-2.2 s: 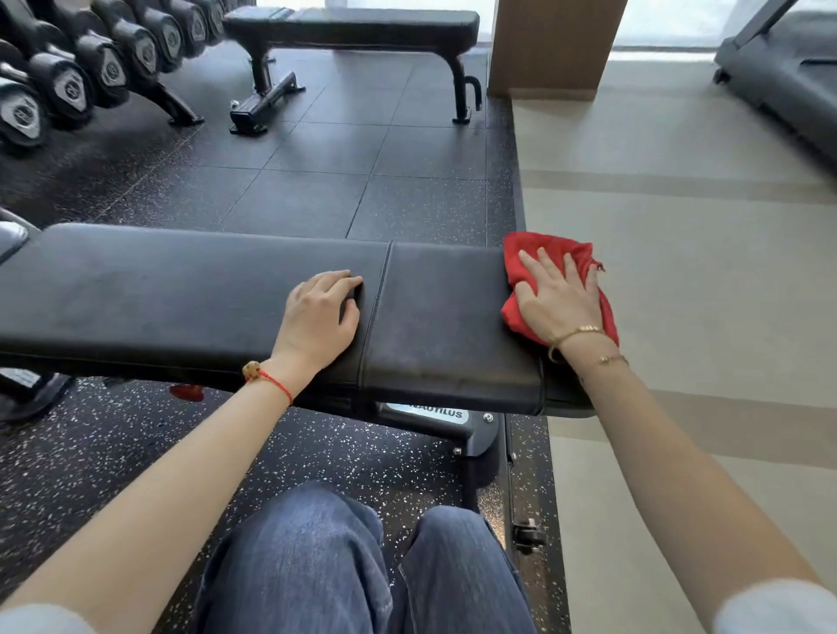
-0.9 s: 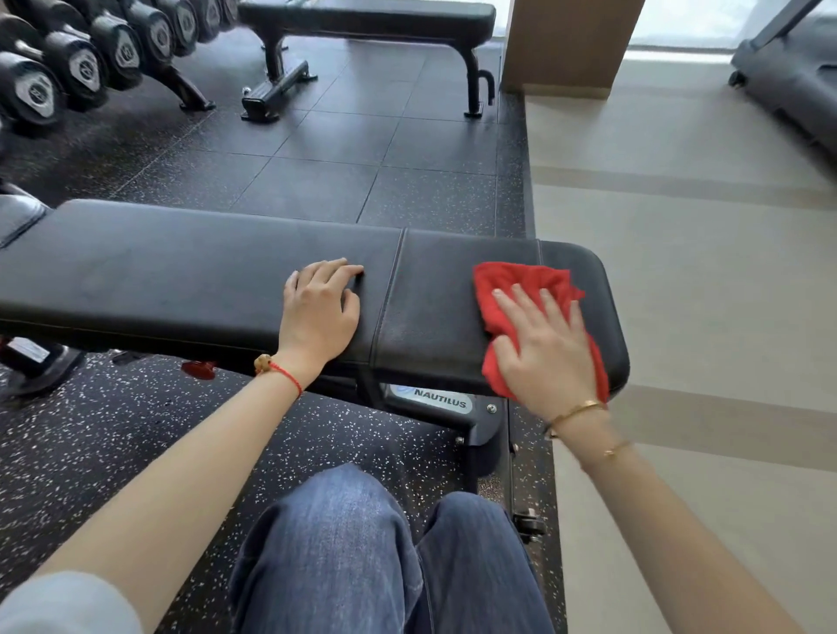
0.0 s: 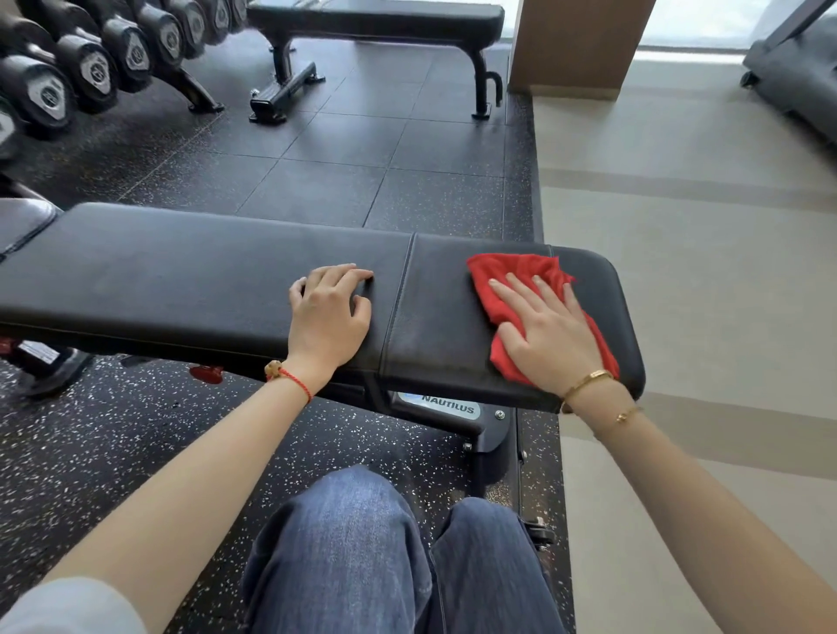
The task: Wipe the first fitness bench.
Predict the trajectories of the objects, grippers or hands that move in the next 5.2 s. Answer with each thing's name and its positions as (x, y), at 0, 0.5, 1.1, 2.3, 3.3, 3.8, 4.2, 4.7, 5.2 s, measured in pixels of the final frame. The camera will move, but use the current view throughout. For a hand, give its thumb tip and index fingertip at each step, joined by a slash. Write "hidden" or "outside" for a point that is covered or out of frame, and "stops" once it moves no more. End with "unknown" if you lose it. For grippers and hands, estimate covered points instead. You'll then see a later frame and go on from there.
red cleaning cloth: (538, 318) (449, 298) (500, 284) (596, 347) (520, 294) (421, 330) (341, 283) (336, 262) (294, 301)
left hand: (357, 298)/(368, 277) (358, 296)/(368, 276) (357, 298)/(368, 277) (356, 298)/(367, 276) (356, 295)/(368, 275) (332, 295)/(343, 268) (200, 271)/(209, 247) (192, 277)/(205, 255) (192, 277)/(205, 253)
right hand: (504, 323)/(495, 281) (406, 303)/(400, 263) (458, 278)/(462, 245) (557, 351)/(550, 303) (482, 289)/(473, 254) (389, 335)/(374, 291) (297, 277)/(305, 242) (300, 253)/(310, 225) (260, 310)/(267, 267)

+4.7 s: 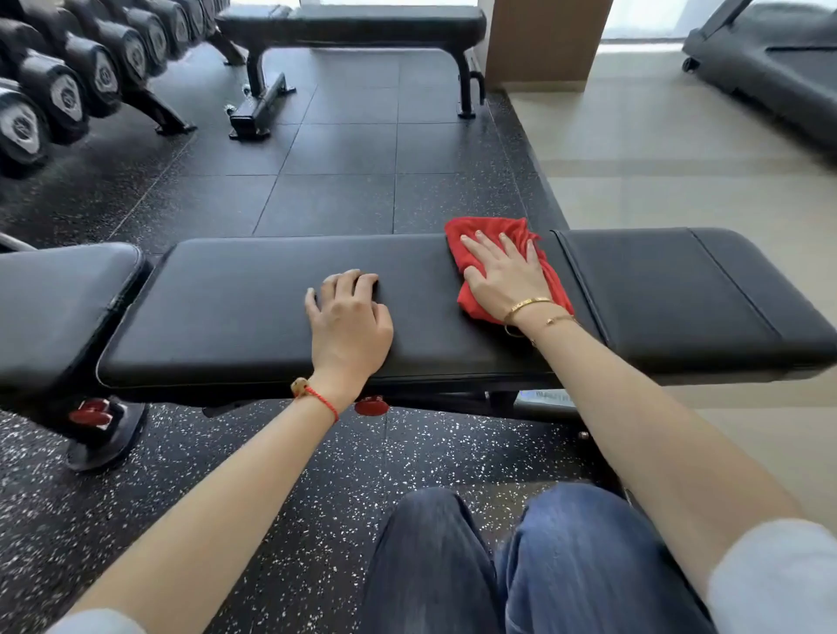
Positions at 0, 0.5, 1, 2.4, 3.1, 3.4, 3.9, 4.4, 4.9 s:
red cleaning cloth: (505, 271) (503, 315) (505, 297) (512, 290) (356, 297) (421, 289) (338, 308) (433, 284) (526, 270)
left hand: (371, 306)/(371, 281) (369, 306)/(369, 279) (370, 305)/(369, 278) (370, 306)/(369, 278) (246, 306)/(248, 287) (247, 307)/(249, 286) (247, 304)/(247, 284) (247, 305)/(247, 284) (315, 308)/(318, 286)
right hand: (470, 267)/(464, 236) (471, 329)/(454, 284) (472, 305)/(457, 265) (472, 292)/(462, 255) (326, 310)/(301, 277) (398, 298)/(373, 264) (311, 325)/(280, 291) (397, 294)/(380, 257) (488, 274)/(481, 238)

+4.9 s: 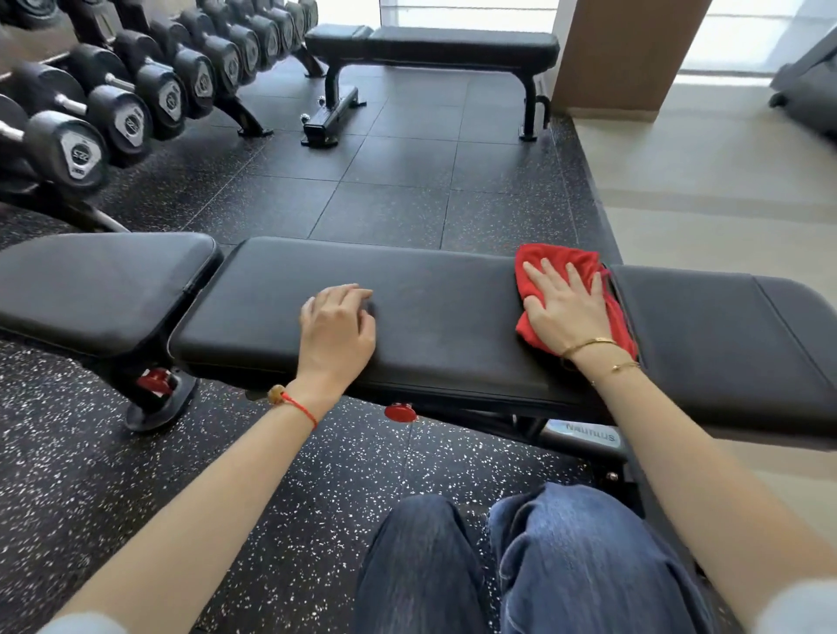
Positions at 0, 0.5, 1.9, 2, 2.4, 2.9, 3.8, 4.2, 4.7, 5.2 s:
red cleaning cloth: (570, 301) (655, 331) (712, 309) (682, 308) (623, 333) (537, 344) (561, 328) (507, 318) (638, 327) (714, 356)
left hand: (362, 312)/(366, 293) (508, 318)/(512, 295) (510, 323)/(510, 302) (510, 324)/(510, 303) (503, 324)/(508, 305) (410, 314)/(413, 294) (409, 314)/(410, 296) (409, 315)/(411, 296) (419, 304)/(423, 293) (530, 322)/(533, 305)
right hand: (531, 300)/(528, 264) (621, 327)/(618, 288) (675, 296)/(677, 270) (645, 297)/(641, 267) (588, 328)/(576, 290) (514, 359)/(488, 314) (533, 331)/(518, 291) (477, 325)/(460, 284) (603, 323)/(601, 285) (681, 351)/(679, 311)

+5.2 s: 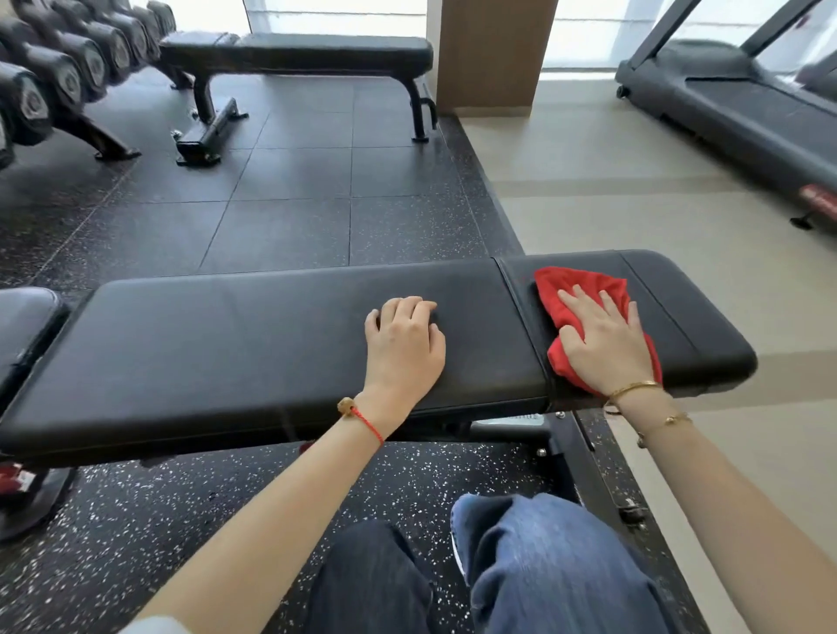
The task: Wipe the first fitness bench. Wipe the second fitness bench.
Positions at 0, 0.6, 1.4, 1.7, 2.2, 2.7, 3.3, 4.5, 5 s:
red cleaning cloth: (595, 328) (610, 330) (498, 302) (458, 316) (376, 332) (372, 332) (372, 333) hidden hidden
left hand: (429, 327)/(431, 308) (426, 333)/(428, 313) (414, 330)/(422, 310) (353, 324)/(358, 303) (265, 348)/(264, 329) (266, 350)/(262, 328) (291, 347)/(293, 325) unknown
right hand: (569, 329)/(562, 292) (583, 328)/(573, 295) (463, 303)/(452, 267) (421, 320)/(407, 283) (332, 342)/(318, 305) (371, 331)/(401, 294) (371, 323)/(383, 312) unknown

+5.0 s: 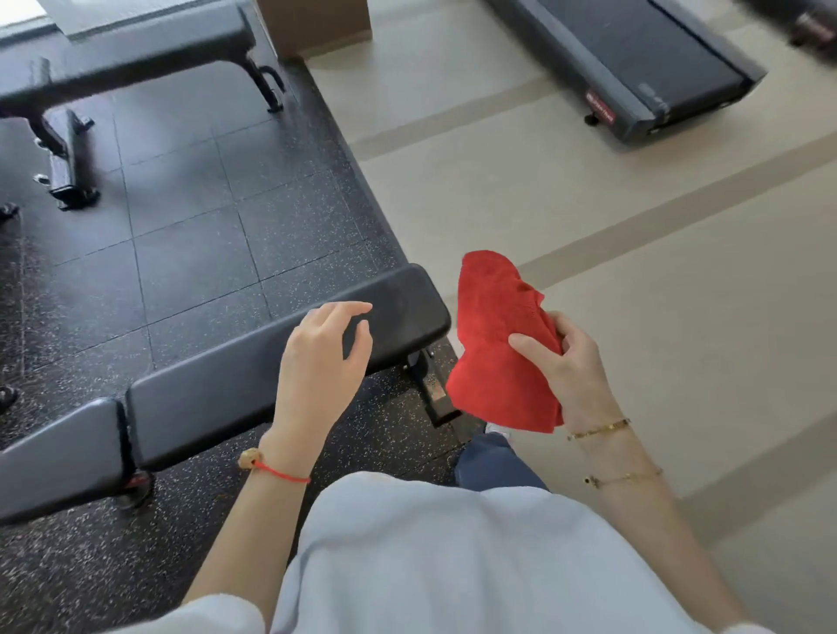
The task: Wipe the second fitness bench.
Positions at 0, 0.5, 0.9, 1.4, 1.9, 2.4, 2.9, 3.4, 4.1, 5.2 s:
red cleaning cloth: (505, 345) (635, 206) (594, 109) outside outside outside outside outside outside (216, 17)
left hand: (360, 325)/(367, 309) (506, 192)/(508, 183) (498, 94)/(498, 91) outside outside outside outside outside outside (183, 29)/(183, 25)
right hand: (509, 338)/(518, 323) (639, 194)/(647, 183) (597, 100)/(601, 93) outside outside outside outside outside outside (208, 22)/(203, 14)

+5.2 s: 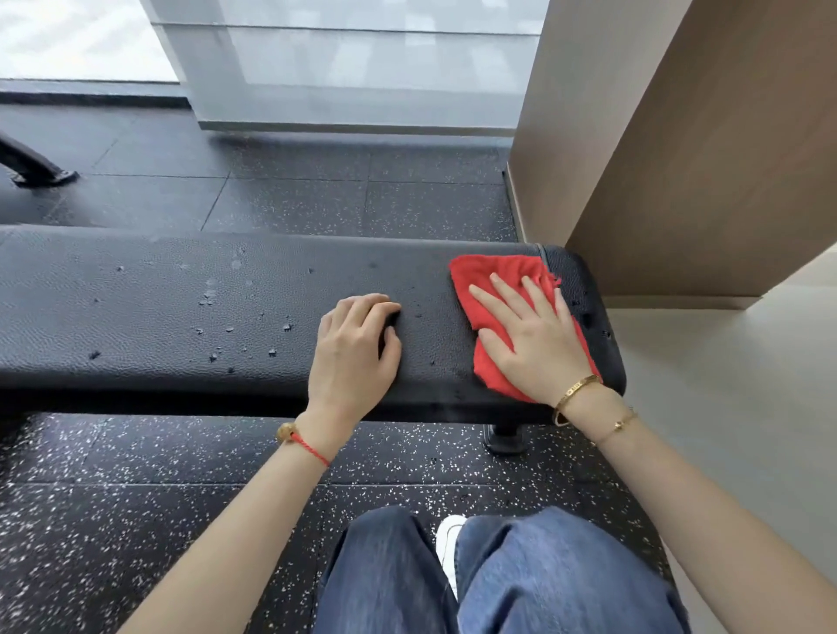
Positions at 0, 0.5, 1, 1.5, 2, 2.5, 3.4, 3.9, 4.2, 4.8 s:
red cleaning cloth: (519, 324) (551, 342) (575, 345) (567, 367) (508, 326) (436, 298) (506, 299) (439, 271) (447, 350) (513, 357)
left hand: (386, 332)/(391, 313) (386, 333)/(390, 313) (384, 334)/(390, 313) (384, 333)/(390, 313) (382, 334)/(386, 315) (357, 331)/(363, 314) (357, 338)/(361, 319) stops
right hand: (483, 332)/(474, 290) (516, 343)/(512, 300) (547, 343)/(548, 299) (531, 374)/(530, 321) (471, 337)/(459, 289) (401, 307)/(389, 263) (468, 297)/(465, 255) (404, 269)/(397, 232) (409, 366)/(396, 317) (479, 362)/(473, 316)

